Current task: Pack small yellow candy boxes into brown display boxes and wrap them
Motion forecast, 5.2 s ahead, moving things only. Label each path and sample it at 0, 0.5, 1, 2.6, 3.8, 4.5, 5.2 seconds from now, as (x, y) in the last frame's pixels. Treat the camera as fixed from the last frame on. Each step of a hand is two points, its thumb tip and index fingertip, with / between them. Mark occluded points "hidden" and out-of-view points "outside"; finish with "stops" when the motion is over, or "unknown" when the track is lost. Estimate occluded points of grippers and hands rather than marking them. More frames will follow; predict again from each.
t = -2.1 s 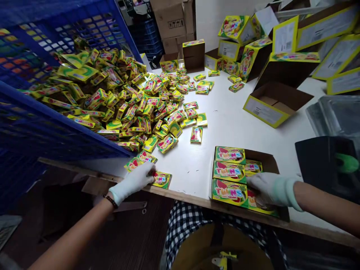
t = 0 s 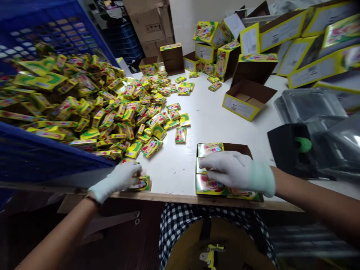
yellow Twins candy box: (138, 183) (241, 174) (237, 184) hidden hidden hidden hidden
yellow Twins candy box: (129, 164) (129, 164) hidden (241, 184) stops
yellow Twins candy box: (152, 147) (152, 147) (152, 147) (173, 142) (235, 167) (232, 166) (232, 164)
left hand: (135, 180)/(138, 177) (186, 160)/(182, 146) unknown
right hand: (206, 172)/(201, 170) (244, 172)/(234, 163) (246, 185)/(243, 182) unknown

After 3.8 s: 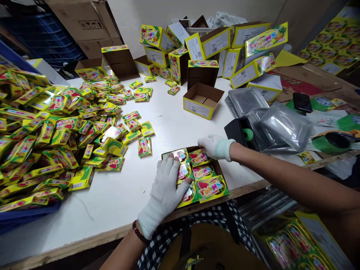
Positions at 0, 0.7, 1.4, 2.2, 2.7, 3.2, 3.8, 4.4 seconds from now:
left hand: (189, 179)/(183, 162) (190, 179)/(183, 163) (188, 181)/(181, 162) (225, 183)/(217, 187) (228, 180)/(214, 170) (230, 186)/(215, 182) (230, 186)/(216, 180) (231, 190)/(215, 182)
right hand: (203, 152)/(200, 149) (199, 158)/(192, 152) (199, 159)/(193, 155) (199, 159)/(194, 155) (200, 159)/(195, 156) (202, 161)/(200, 159) (205, 165)/(203, 162) (205, 168)/(198, 160)

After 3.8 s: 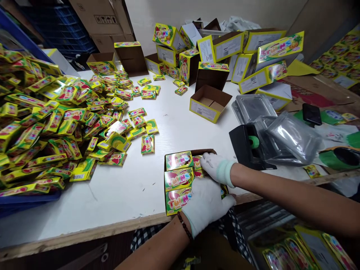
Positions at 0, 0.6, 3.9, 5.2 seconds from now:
yellow and green candy box: (118, 142) (118, 142) (118, 146) (204, 157)
left hand: (232, 194)/(218, 185) (233, 197)/(217, 187) (119, 152)/(105, 148) (191, 154)/(186, 149)
right hand: (208, 169)/(205, 166) (207, 172)/(201, 163) (207, 175)/(205, 173) (216, 155)/(208, 152)

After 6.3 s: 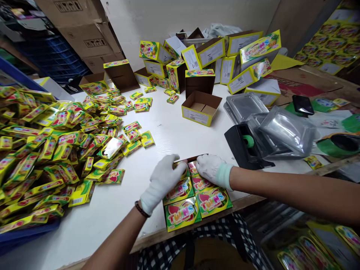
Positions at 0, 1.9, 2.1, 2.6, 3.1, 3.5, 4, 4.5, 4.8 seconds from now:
yellow Twins candy box: (112, 177) (118, 177) (124, 170) (173, 154) (199, 164) (197, 165) (197, 165) (197, 165) hidden
yellow Twins candy box: (111, 148) (111, 148) (111, 148) (111, 148) (111, 148) (111, 148) (124, 144) (170, 156) (181, 153)
left hand: (182, 158)/(178, 156) (118, 179)/(122, 171) (131, 169)/(124, 153) (167, 155)/(168, 156) (175, 166)/(176, 161) (153, 156)/(150, 149) (135, 149)/(126, 140) (182, 161)/(173, 147) (198, 165)/(181, 150)

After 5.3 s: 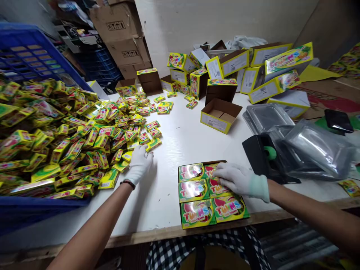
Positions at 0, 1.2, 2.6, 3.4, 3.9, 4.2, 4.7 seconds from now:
yellow Twins candy box: (152, 145) (212, 167) (215, 166) (215, 166) (215, 166) (215, 166) hidden
clear plastic lid: (318, 148) (318, 148) (317, 138) (319, 140) (217, 150) (209, 188) (212, 192)
left hand: (151, 152)/(149, 147) (193, 165)/(193, 159) (217, 179)/(214, 162) (220, 179)/(216, 162) (185, 139)/(165, 122) (187, 159)/(187, 156) (232, 175)/(232, 167)
right hand: (219, 180)/(213, 179) (217, 159)/(211, 160) (303, 148)/(305, 151) (316, 143)/(314, 143) (246, 140)/(250, 147) (231, 169)/(235, 174) (233, 174)/(237, 180)

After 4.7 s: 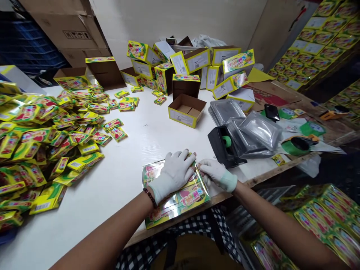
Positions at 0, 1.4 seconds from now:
right hand: (196, 166)/(200, 171) (252, 154)/(247, 154)

